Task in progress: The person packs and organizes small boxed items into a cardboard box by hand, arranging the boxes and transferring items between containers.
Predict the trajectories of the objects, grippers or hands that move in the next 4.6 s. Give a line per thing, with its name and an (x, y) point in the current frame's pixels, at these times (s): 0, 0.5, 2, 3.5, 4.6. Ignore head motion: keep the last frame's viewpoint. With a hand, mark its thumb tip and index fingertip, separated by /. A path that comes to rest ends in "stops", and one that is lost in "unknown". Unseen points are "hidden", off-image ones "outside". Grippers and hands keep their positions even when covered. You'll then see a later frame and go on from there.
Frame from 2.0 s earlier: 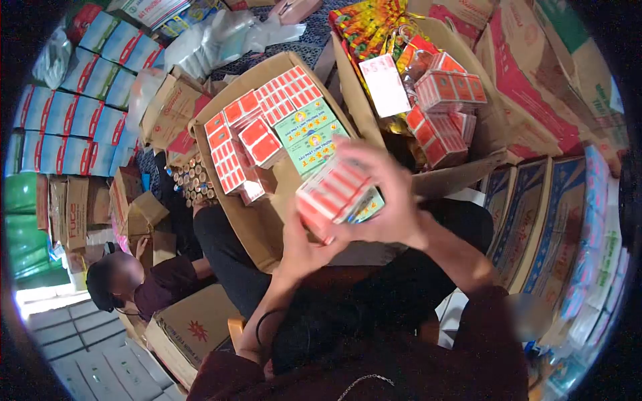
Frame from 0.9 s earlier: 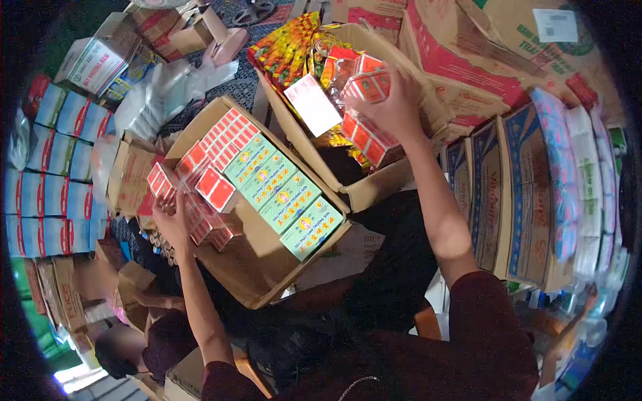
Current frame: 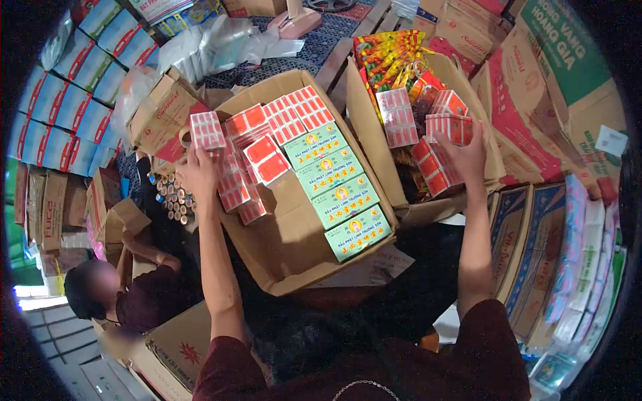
shrink-wrapped pack of red boxes: (449, 129) (449, 131) (449, 130) (304, 144) (336, 171)
left hand: (198, 149)/(186, 149) (202, 147)/(194, 143) (216, 163)/(192, 142) (271, 161)/(295, 150) (323, 203)/(313, 164)
right hand: (440, 133)/(473, 113) (441, 135)/(474, 115) (442, 136)/(470, 115) (340, 206)/(346, 165) (341, 185)/(331, 174)

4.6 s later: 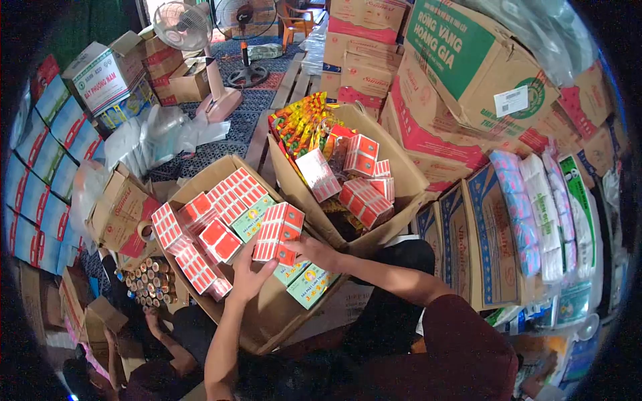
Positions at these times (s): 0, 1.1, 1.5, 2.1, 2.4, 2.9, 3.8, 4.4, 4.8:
shrink-wrapped pack of red boxes: (278, 234) (280, 227) (279, 231) (276, 309) (198, 280) (184, 259) (182, 261) (182, 258) (184, 265)
shrink-wrapped pack of red boxes: (365, 203) (365, 203) (365, 203) (365, 203) (365, 203) (363, 202) (360, 202) (357, 206) (353, 195)
left hand: (275, 262)/(259, 233) outside/(218, 300) (180, 298)/(173, 231) (286, 321)/(254, 305) (213, 292)/(178, 289) (202, 289)/(179, 270) (207, 285)/(185, 266) (210, 285)/(185, 271) (296, 362)/(290, 343)
right hand: (284, 243)/(275, 238) (294, 224)/(275, 227) (292, 225)/(275, 227) (282, 315)/(270, 308) (282, 298)/(267, 293) (324, 214)/(317, 200) (353, 204)/(359, 181) (350, 201)/(346, 174) (346, 194)/(355, 163)

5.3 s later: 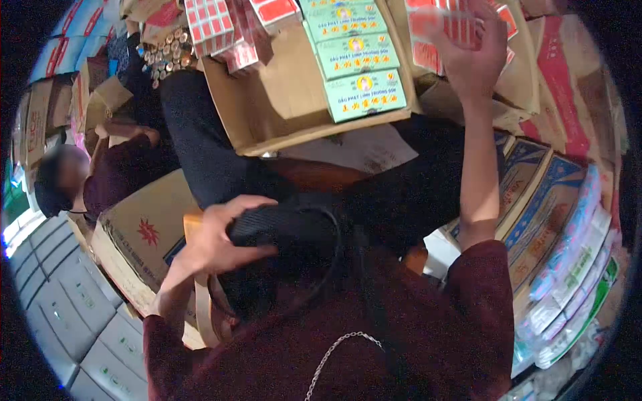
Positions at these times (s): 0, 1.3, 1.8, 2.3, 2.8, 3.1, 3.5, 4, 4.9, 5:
shrink-wrapped pack of red boxes: (444, 32) (443, 52) (431, 55) (412, 42) (420, 41) (408, 53) (419, 62) (419, 68) (427, 53) (427, 54)
left hand: (269, 254)/(272, 203) (218, 255)/(224, 231) (282, 203)/(295, 172) (282, 306)/(306, 282) (285, 334)/(320, 311) (283, 313)/(316, 295) (278, 244)/(276, 217) (281, 243)/(278, 221) (279, 218)/(283, 210) (276, 221)/(279, 213)
right hand: (430, 16)/outside (422, 17)/outside (425, 20)/outside (404, 26)/outside (423, 27)/(443, 3) (405, 34)/outside (421, 27)/outside (420, 26)/outside (433, 29)/outside (433, 29)/outside

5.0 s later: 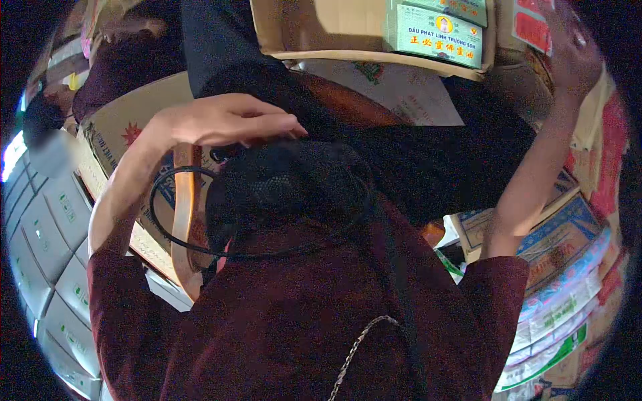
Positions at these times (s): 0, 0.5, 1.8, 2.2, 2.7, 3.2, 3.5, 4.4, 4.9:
shrink-wrapped pack of red boxes: (537, 27) (533, 21) (539, 26) (539, 31) (548, 19) (554, 10) hidden outside outside
left hand: (288, 143)/(292, 135) (258, 166)/(278, 126) (279, 195)/(294, 127) (260, 214)/(282, 156) (258, 180)/(273, 151) (312, 171)/(326, 158) (336, 42)/(347, 15) (313, 29)/outside (309, 9)/outside

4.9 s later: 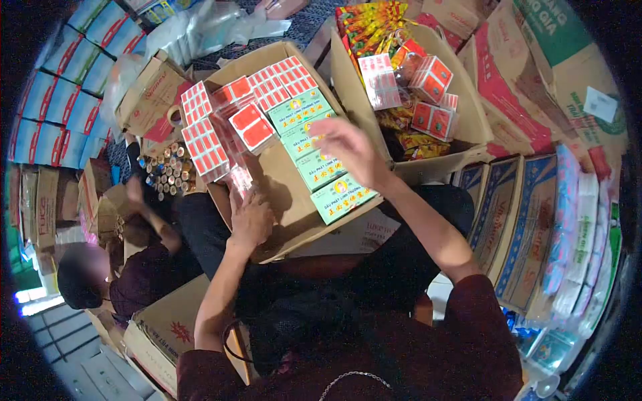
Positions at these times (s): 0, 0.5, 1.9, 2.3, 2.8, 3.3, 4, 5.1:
shrink-wrapped pack of red boxes: (243, 183) (260, 221) stops
shrink-wrapped pack of red boxes: (431, 78) (431, 78) (245, 198) (253, 189) (244, 186) (239, 192) hidden hidden
shrink-wrapped pack of red boxes: (432, 120) (432, 120) (432, 120) (432, 120) (430, 105) (329, 142) (237, 187) (223, 183)
left hand: (268, 218)/(269, 201) (283, 223)/(287, 208) (252, 229)/(235, 212) (268, 227)/(263, 202) (255, 214)/(251, 191) (228, 205)/(218, 193) (264, 214)/(250, 183) (249, 203)/(247, 195)
right hand: (319, 154)/(307, 138) (395, 104)/(400, 87) (265, 229)/(261, 201) (281, 227)/(271, 207) (423, 99)/(457, 92) (320, 160)/(337, 112) (265, 189)/(257, 175) (384, 81)/(396, 74)

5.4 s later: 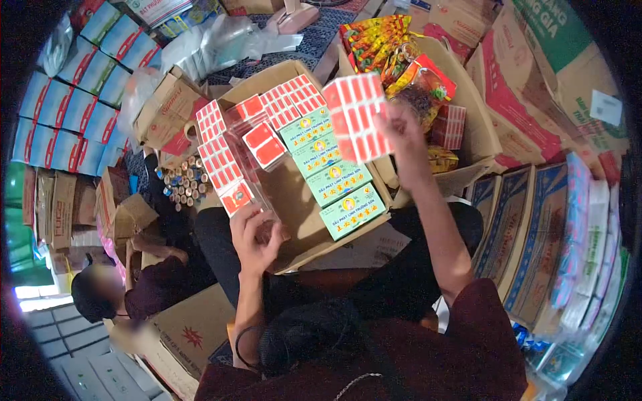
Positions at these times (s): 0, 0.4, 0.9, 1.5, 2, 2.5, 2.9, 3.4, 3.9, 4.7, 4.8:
shrink-wrapped pack of red boxes: (360, 117) (289, 208) (308, 216) (309, 224) stops
shrink-wrapped pack of red boxes: (448, 126) (448, 126) (448, 126) (447, 120) (448, 113) (366, 143) (290, 174) (280, 180) (284, 183) (276, 185) (276, 185)
left hand: (276, 225)/(266, 213) (309, 234)/(287, 214) (314, 245)/(312, 236) (312, 230)/(303, 208) (314, 230)/(306, 212) (318, 229)/(299, 200) (295, 213)/(267, 190) (298, 215)/(286, 192) (287, 195)/(275, 165) (233, 164)/(201, 149) (232, 163)/(199, 151)
right hand: (374, 118)/(373, 111) (303, 215)/(303, 198) (375, 135)/(371, 121) (432, 117)/(453, 106) (439, 113)/(458, 102) (354, 159)/(399, 123) (291, 203)/(306, 169) (319, 179)/(316, 165) (467, 112)/(478, 106) (364, 130)/(367, 106) (342, 144)/(341, 119)

